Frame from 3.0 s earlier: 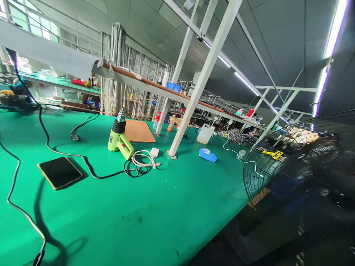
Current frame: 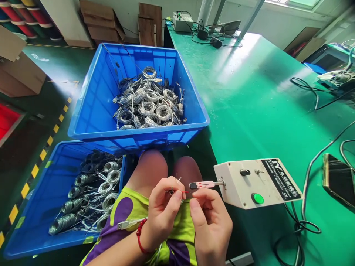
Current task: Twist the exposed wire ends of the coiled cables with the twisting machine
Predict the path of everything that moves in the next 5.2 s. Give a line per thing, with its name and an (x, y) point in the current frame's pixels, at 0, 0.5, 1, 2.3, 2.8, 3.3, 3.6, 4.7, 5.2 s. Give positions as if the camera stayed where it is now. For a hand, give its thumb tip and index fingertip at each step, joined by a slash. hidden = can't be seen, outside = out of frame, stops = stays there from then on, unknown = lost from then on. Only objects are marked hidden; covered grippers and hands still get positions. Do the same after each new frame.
coiled silver USB cable: (173, 198) (173, 200) (175, 196) (176, 191) (174, 194) (174, 200) (176, 205) (176, 238) outside
left hand: (179, 191)/(183, 195) (179, 199)/(182, 198) (179, 187)/(180, 190) (187, 185)/(189, 187) (185, 186)/(186, 188) (175, 192)/(175, 194) (185, 215)/(186, 216) (172, 222)/(173, 220) (193, 244)/(200, 248)
right hand: (192, 199)/(192, 198) (187, 198)/(184, 200) (209, 185)/(193, 192) (216, 206)/(201, 202) unknown

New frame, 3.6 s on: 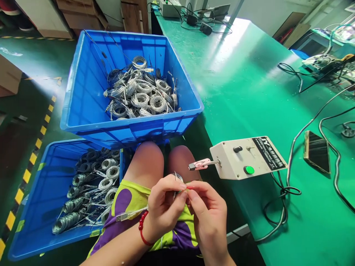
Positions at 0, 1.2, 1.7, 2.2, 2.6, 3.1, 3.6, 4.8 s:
coiled silver USB cable: (176, 185) (178, 211) (145, 248) (139, 209) (138, 197) (141, 195) (141, 196) (137, 205)
left hand: (185, 191)/(187, 191) (174, 198)/(175, 197) (194, 207)/(201, 210) (177, 171)/(181, 174) (180, 168)/(183, 168) (184, 166)/(187, 165) (185, 169)/(187, 168) (170, 180)/(169, 175)
right hand: (187, 188)/(183, 186) (164, 198)/(158, 184) unknown

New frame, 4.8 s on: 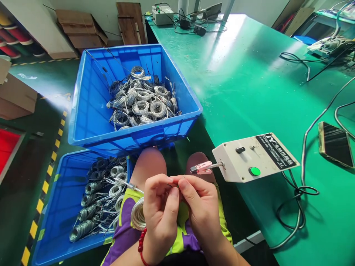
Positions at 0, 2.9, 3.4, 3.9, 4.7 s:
coiled silver USB cable: (140, 214) hidden hidden (111, 193) (111, 193)
white wireless earbud: hidden hidden hidden (93, 174) (145, 198)
right hand: (178, 180)/(169, 180) (107, 206)/(103, 210) unknown

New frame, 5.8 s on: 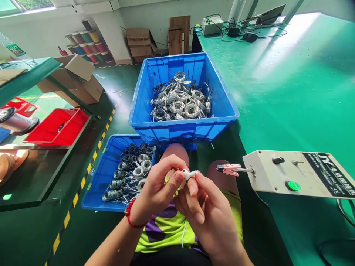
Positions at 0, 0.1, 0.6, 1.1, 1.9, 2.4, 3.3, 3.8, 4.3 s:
white wireless earbud: (188, 174) (188, 174) (188, 177) (187, 181) (188, 184) (187, 186) (188, 192) stops
left hand: (185, 173)/(188, 177) (185, 173)/(188, 177) (184, 172)/(187, 184) (185, 175)/(187, 191) (187, 190)/(186, 183) (184, 193)/(182, 183) (188, 199)/(186, 188) (182, 197)/(185, 186) (181, 193)/(187, 188)
right hand: (198, 170)/(193, 197) (198, 170)/(193, 197) (195, 169)/(189, 207) (192, 170)/(193, 212) (199, 170)/(197, 207) (198, 174)/(196, 212) (203, 177)/(198, 216) (201, 177)/(198, 217) (199, 176)/(196, 215)

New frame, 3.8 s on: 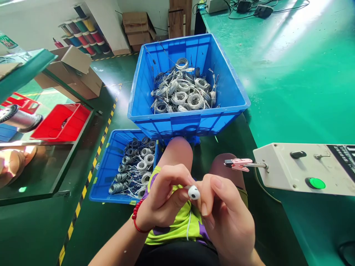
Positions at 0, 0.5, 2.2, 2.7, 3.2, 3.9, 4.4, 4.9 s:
coiled silver USB cable: hidden hidden hidden hidden hidden (179, 95) (117, 75) (108, 194)
left hand: (188, 197)/(190, 185) (186, 192)/(192, 186) (202, 177)/(197, 179) (202, 177)/(197, 181) (180, 114)/(186, 119) (183, 103)/(181, 97) (134, 79)/(136, 68) (111, 195)/(118, 172)

